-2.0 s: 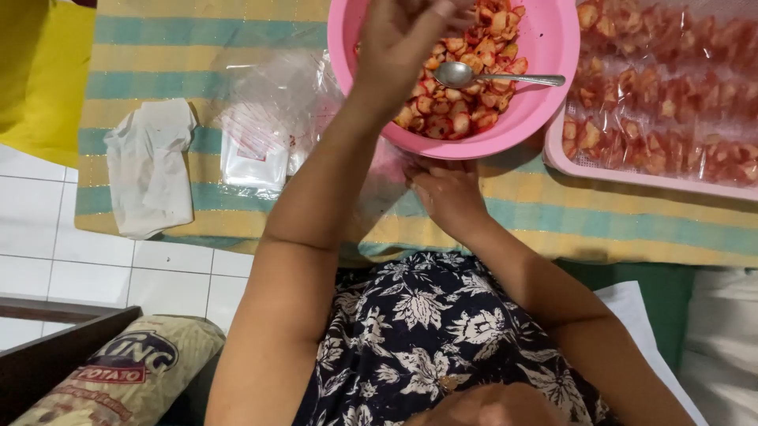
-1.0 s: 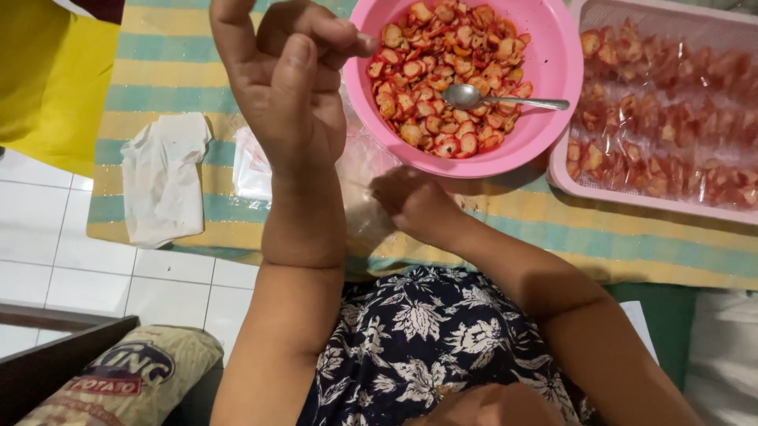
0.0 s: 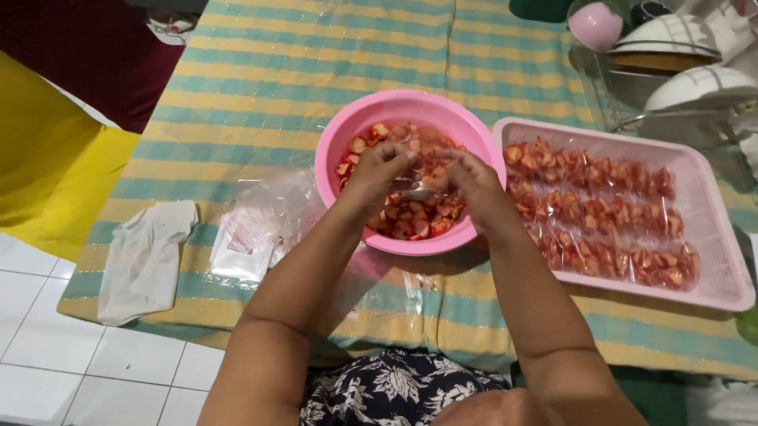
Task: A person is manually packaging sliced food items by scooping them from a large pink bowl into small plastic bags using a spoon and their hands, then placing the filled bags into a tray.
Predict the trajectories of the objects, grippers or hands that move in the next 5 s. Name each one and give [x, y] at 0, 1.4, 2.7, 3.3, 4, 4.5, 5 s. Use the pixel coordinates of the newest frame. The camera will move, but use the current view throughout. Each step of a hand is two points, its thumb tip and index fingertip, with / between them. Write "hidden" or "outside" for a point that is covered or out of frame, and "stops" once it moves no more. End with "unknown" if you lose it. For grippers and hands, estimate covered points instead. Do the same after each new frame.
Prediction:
small clear plastic bag: [420, 157] [426, 154] [423, 150] [422, 151] [422, 154] [411, 152] [404, 140]
left hand: [414, 153]/[413, 157] [431, 170]/[426, 173] [422, 161]/[418, 172] [434, 164]/[430, 161] [427, 158]/[420, 142] [394, 136]/[399, 113] [388, 138]/[415, 123]
right hand: [449, 165]/[439, 151] [451, 174]/[446, 154] [459, 165]/[452, 167] [434, 177]/[439, 168] [450, 171]/[446, 148] [421, 189]/[411, 174] [453, 194]/[422, 152]

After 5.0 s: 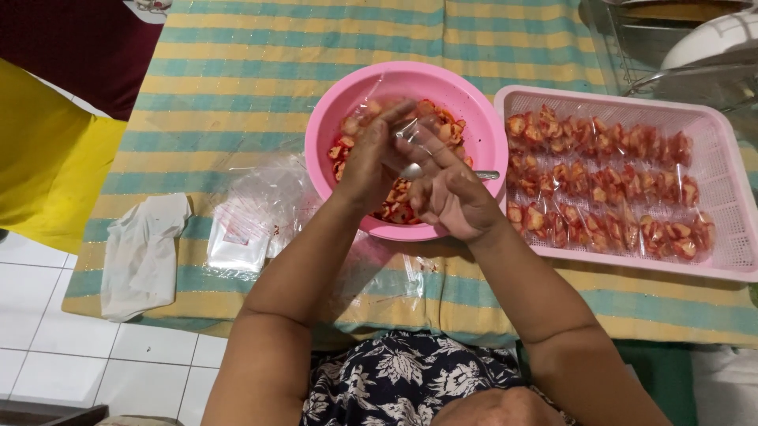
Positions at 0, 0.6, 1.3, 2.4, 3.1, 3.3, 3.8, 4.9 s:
metal spoon: [452, 173] [452, 173] [452, 173] [452, 173] [435, 171] [431, 166] [415, 177] [414, 195]
small clear plastic bag: [393, 118] [404, 129] [399, 134] [398, 141] [380, 125] stops
left hand: [377, 117]/[406, 98] [402, 128]/[429, 114] [387, 132]/[391, 92] [403, 130]/[398, 111] [347, 106]/[345, 97] stops
right hand: [447, 177]/[414, 130] [438, 196]/[421, 127] [412, 185]/[397, 142] [403, 202]/[397, 157] [451, 178]/[463, 184] [468, 175]/[457, 182] [444, 191]/[414, 183] [439, 194]/[422, 194]

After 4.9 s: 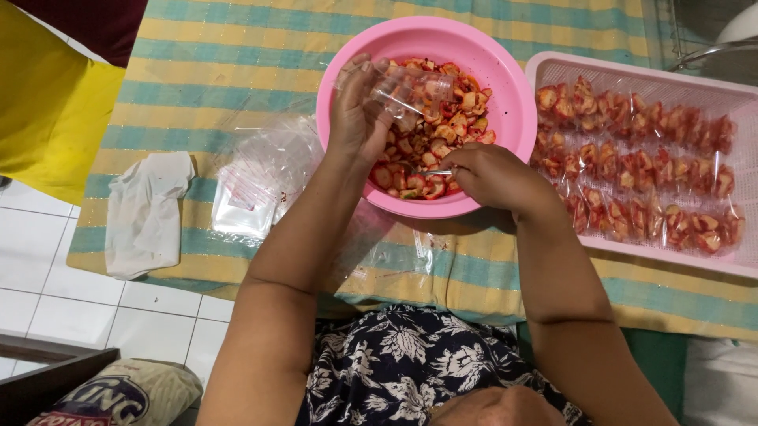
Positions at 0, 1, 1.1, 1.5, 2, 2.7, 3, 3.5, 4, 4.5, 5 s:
metal spoon: [438, 173] [443, 168] [453, 165] [500, 131] [460, 69] [491, 146] [471, 159] [446, 180] [447, 168] [485, 144] [488, 64]
small clear plastic bag: [405, 90] [399, 90] [398, 87] [397, 87] [413, 79] [406, 62] stops
left hand: [372, 68]/[368, 58] [369, 68]/[366, 61] [367, 64]/[366, 65] [364, 61]/[367, 65] [381, 62]/[381, 66] [365, 63]/[369, 68] [364, 63]/[369, 66] [366, 63]/[370, 65] stops
right hand: [461, 170]/[441, 169] [463, 170]/[451, 166] [477, 168]/[460, 164] [539, 136]/[520, 135] [497, 61]/[502, 82] [512, 152]/[519, 159] [486, 169]/[481, 162] [462, 182]/[449, 176] [461, 171]/[449, 165] [522, 148]/[509, 142] [536, 57]/[525, 57]

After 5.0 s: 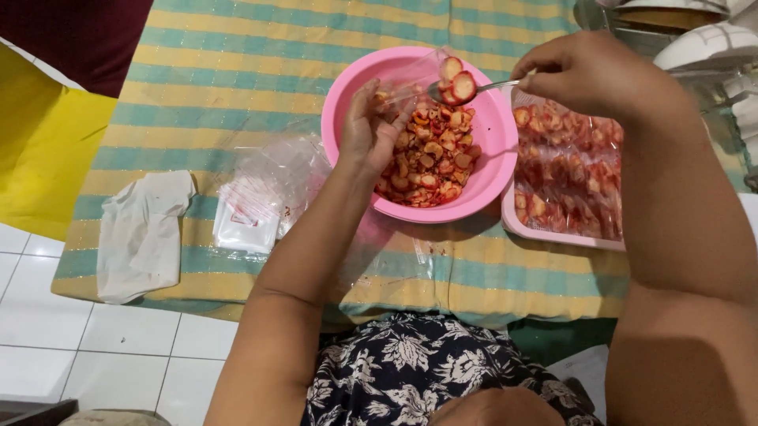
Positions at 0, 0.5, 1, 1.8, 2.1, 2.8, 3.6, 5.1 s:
metal spoon: [486, 86] [468, 55] [483, 71] [471, 68] [479, 51] [521, 50] [442, 166] [461, 79]
small clear plastic bag: [412, 85] [420, 82] [426, 83] [426, 80] [424, 76] [405, 75] [410, 86] [417, 82]
left hand: [372, 84]/[376, 84] [388, 83]/[397, 66] [411, 104]/[385, 62] [421, 110]/[406, 69] [422, 107]/[412, 78] [388, 89]/[386, 73] [394, 95]/[385, 78] [382, 84]/[393, 77]
right hand: [527, 80]/[516, 81] [521, 37]/[522, 60] [526, 59]/[512, 71] [510, 57]/[496, 61] [512, 40]/[505, 46] [567, 42]/[565, 55] [461, 172]/[447, 166] [495, 77]/[486, 69]

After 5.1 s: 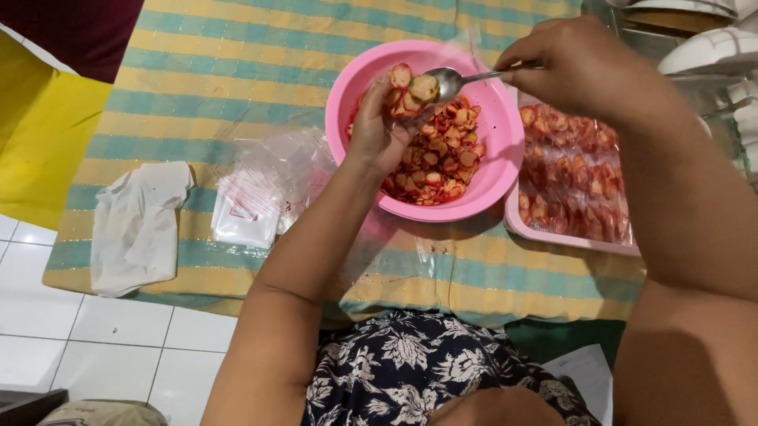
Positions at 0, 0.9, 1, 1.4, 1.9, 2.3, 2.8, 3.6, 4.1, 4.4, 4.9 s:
metal spoon: [474, 77] [523, 98] [492, 135] [465, 156] [465, 161] [465, 161] hidden hidden hidden hidden hidden
small clear plastic bag: [426, 78] [416, 79] [419, 84] [442, 106] [453, 136] [459, 115] [463, 134] [461, 140] [461, 146] [461, 151] [471, 136]
left hand: [391, 80]/[401, 72] [409, 92]/[380, 65] [411, 95]/[384, 66] [432, 115]/[411, 69] [444, 124]/[445, 88] [442, 115]/[440, 100] [457, 126]/[451, 118] [461, 137]/[460, 131] [455, 131]/[456, 126] [452, 131]/[454, 126] [473, 159]/[474, 106]
right hand: [508, 76]/[499, 68] [544, 110]/[542, 130] [517, 139]/[509, 151] [486, 153]/[481, 164] [470, 132]/[474, 123] [476, 112]/[479, 110] [482, 126]/[483, 124] [476, 130]/[475, 129] [469, 138]/[470, 121] [476, 135]/[475, 123] [480, 132]/[480, 115]

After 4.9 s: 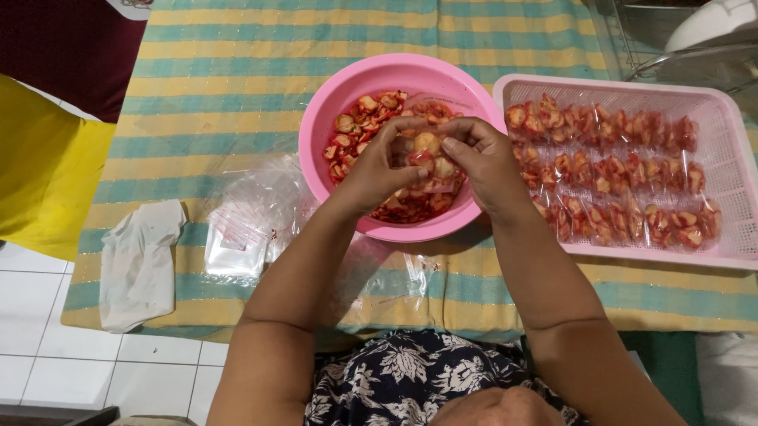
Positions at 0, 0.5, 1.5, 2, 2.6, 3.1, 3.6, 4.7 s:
small clear plastic bag: [431, 148] [425, 153] [431, 163] [428, 168] [432, 166] [432, 161] [434, 157] [582, 118]
left hand: [433, 172]/[428, 117] [413, 151]/[415, 125] [409, 147]/[418, 133] [401, 151]/[418, 146] [399, 154]/[410, 154] [425, 168]/[399, 153] [423, 169]/[403, 151] [428, 154]/[417, 102]
right hand: [441, 142]/[440, 124] [439, 144]/[440, 132] [451, 146]/[447, 133] [462, 157]/[446, 148] [463, 152]/[451, 156] [459, 144]/[451, 157] [450, 138]/[458, 98] [595, 134]/[605, 104]

